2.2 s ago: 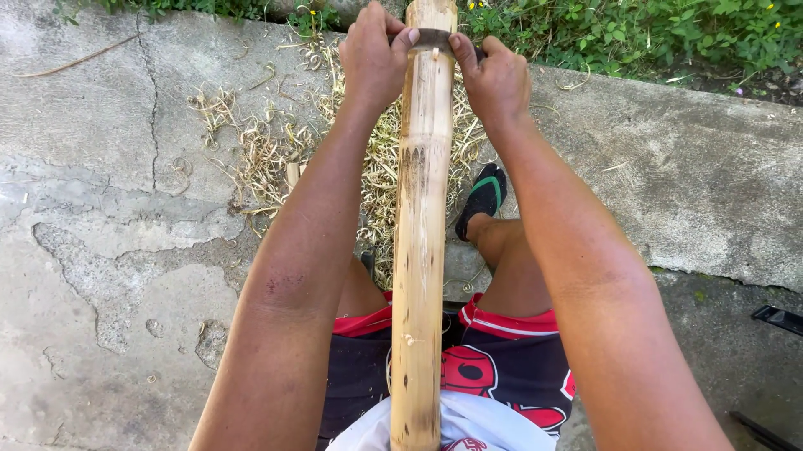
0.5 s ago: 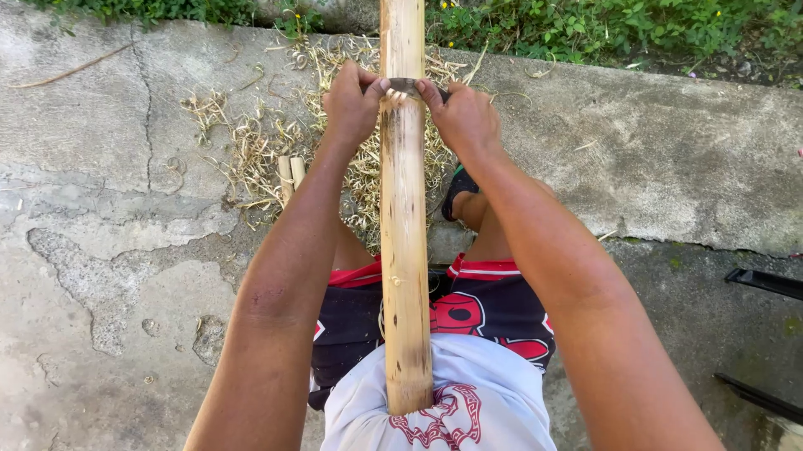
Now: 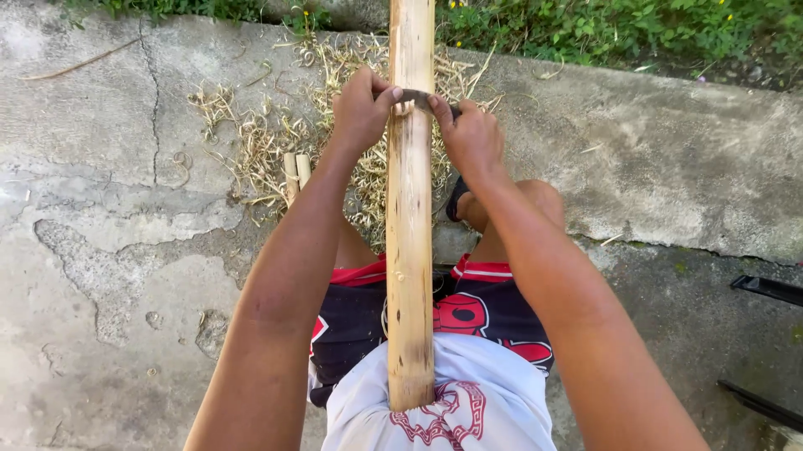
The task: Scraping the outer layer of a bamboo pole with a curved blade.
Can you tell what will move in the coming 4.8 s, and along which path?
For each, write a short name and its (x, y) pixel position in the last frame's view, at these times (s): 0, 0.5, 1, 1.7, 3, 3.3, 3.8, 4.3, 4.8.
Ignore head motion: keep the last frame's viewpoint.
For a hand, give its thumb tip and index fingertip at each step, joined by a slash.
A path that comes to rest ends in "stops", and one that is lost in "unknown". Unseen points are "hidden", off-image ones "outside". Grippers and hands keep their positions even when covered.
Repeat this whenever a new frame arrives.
curved metal blade: (415, 98) (413, 92) (413, 130) (414, 160) (409, 112) (409, 123) (411, 166) (411, 254) (416, 118)
left hand: (397, 90)/(383, 93) (393, 87)/(379, 91) (394, 123)/(379, 128) (395, 155)/(378, 159) (390, 107)/(375, 109) (390, 117)/(374, 121) (391, 164)/(374, 164) (387, 253)/(372, 242) (394, 116)/(378, 112)
right hand: (431, 95)/(454, 127) (426, 95)/(454, 123) (427, 134)/(457, 152) (430, 167)/(460, 183) (425, 112)/(456, 137) (423, 125)/(456, 145) (427, 169)/(462, 183) (426, 256)/(466, 260) (431, 115)/(463, 134)

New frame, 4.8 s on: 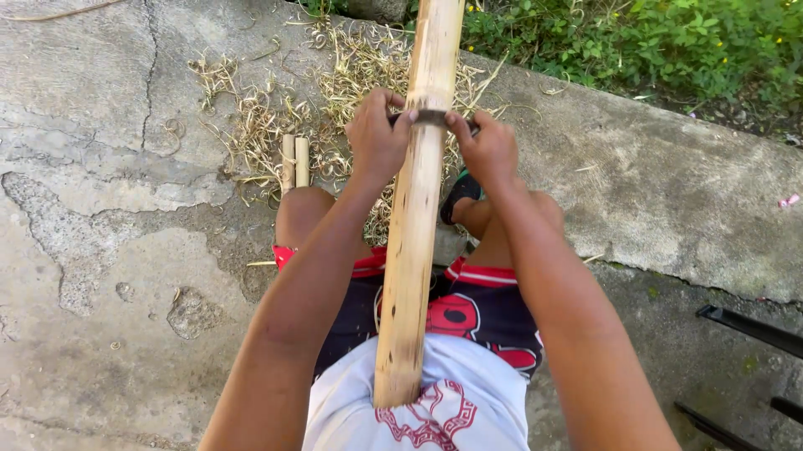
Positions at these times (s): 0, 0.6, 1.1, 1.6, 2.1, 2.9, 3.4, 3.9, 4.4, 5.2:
curved metal blade: (432, 118) (449, 10) (451, 6) (442, 49) (425, 118) (439, 5) outside outside (441, 30) (435, 87)
left hand: (412, 112)/(397, 106) (432, 2)/outside outside/(427, 3) (425, 40)/(408, 38) (410, 112)/(395, 115) (419, 1)/(407, 8) outside outside (423, 25)/(411, 26) (417, 82)/(403, 82)
right hand: (448, 117)/(472, 140) (465, 4)/(489, 42) (469, 0)/(486, 32) (456, 50)/(478, 81) (438, 121)/(461, 149) (454, 6)/(480, 39) outside/(482, 20) outside/(479, 32) (452, 32)/(482, 65) (444, 88)/(477, 114)

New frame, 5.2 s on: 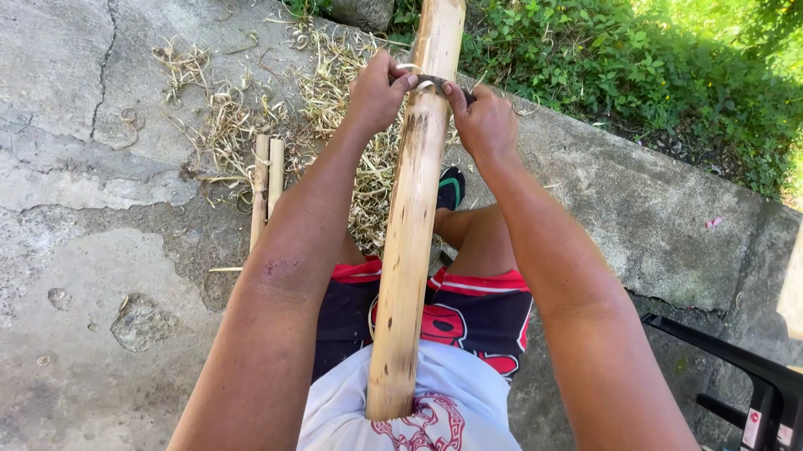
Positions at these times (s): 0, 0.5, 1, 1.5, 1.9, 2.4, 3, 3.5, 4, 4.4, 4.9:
curved metal blade: (432, 83) (427, 118) (419, 165) (406, 261) (431, 83) outside (436, 46) (433, 78) (423, 137) (417, 213) (398, 357)
left hand: (413, 77)/(398, 76) (408, 112)/(393, 111) (399, 160)/(383, 162) (380, 261)/(369, 262) (408, 80)/(389, 77) outside (409, 43)/(394, 44) (407, 71)/(392, 74) (402, 128)/(383, 132) (392, 210)/(374, 209) (371, 363)/(352, 360)
right hand: (444, 83)/(471, 114) (440, 119)/(466, 143) (433, 171)/(465, 187) (420, 265)/(454, 269) (445, 81)/(473, 107) outside/(487, 30) (448, 47)/(475, 80) (444, 79)/(471, 104) (436, 140)/(463, 160) (429, 218)/(456, 229) (416, 357)/(444, 356)

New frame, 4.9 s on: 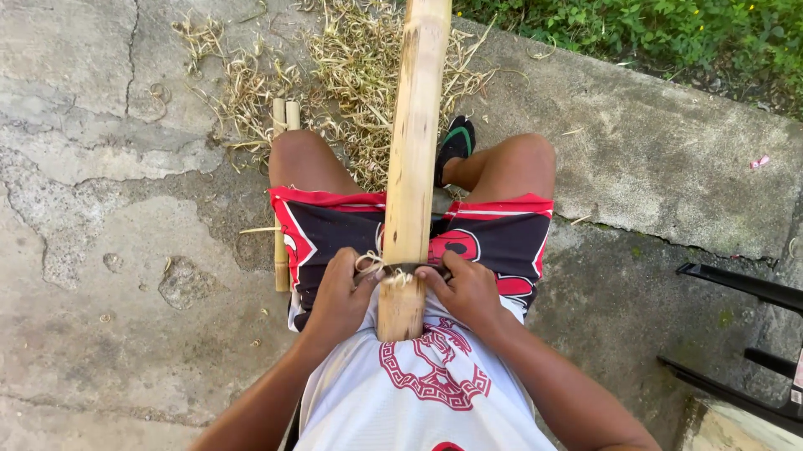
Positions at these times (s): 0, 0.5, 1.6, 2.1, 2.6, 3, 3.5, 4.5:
curved metal blade: (404, 271) (518, 156) (470, 98) outside outside outside outside (440, 1)
thick bamboo pole: (412, 170) (413, 152) (411, 157) (400, 138) stops
left hand: (378, 274)/(361, 272) (430, 190)/(390, 150) (436, 141)/(399, 125) outside outside outside outside outside
right hand: (420, 269)/(449, 273) (534, 192)/(507, 211) (498, 124)/(484, 150) outside/(461, 27) outside outside outside (452, 5)/(460, 33)

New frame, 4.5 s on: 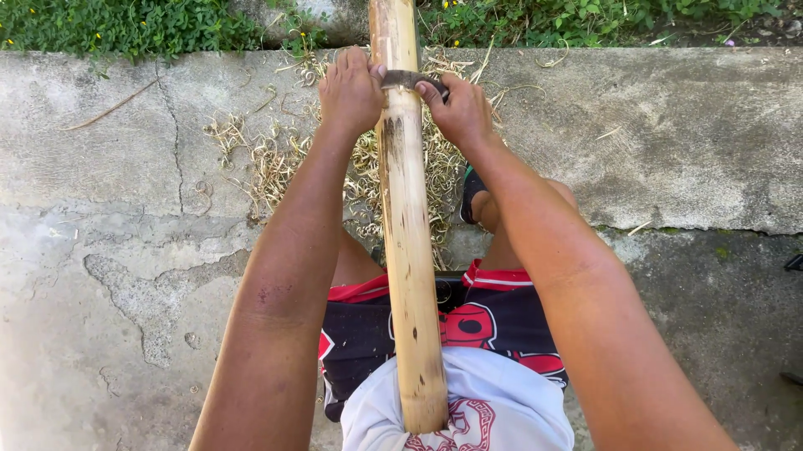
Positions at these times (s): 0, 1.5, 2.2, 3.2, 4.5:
curved metal blade: (405, 79) (404, 222) (387, 93) (403, 250) (393, 10)
left hand: (381, 64)/(367, 70) (376, 217)/(365, 218) (362, 83)/(353, 96) (376, 245)/(365, 248) (365, 2)/(360, 11)
right hand: (416, 84)/(438, 103) (417, 229)/(446, 234) (397, 98)/(424, 114) (417, 247)/(446, 247) (400, 9)/(422, 16)

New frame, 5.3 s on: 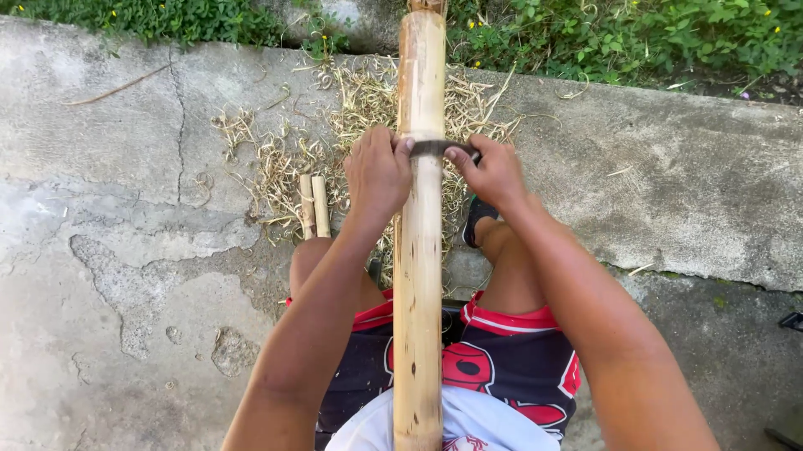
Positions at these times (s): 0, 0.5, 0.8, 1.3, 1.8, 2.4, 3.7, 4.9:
curved metal blade: (432, 148) (436, 26) (481, 25) (435, 49) (426, 99) (418, 131) (412, 142) (415, 253)
right hand: (446, 152)/(466, 163) (454, 30)/(477, 41) (457, 17)/(477, 17) (446, 58)/(471, 76) (435, 107)/(465, 120) (428, 141)/(459, 149) (420, 154)/(453, 160) (427, 261)/(459, 264)

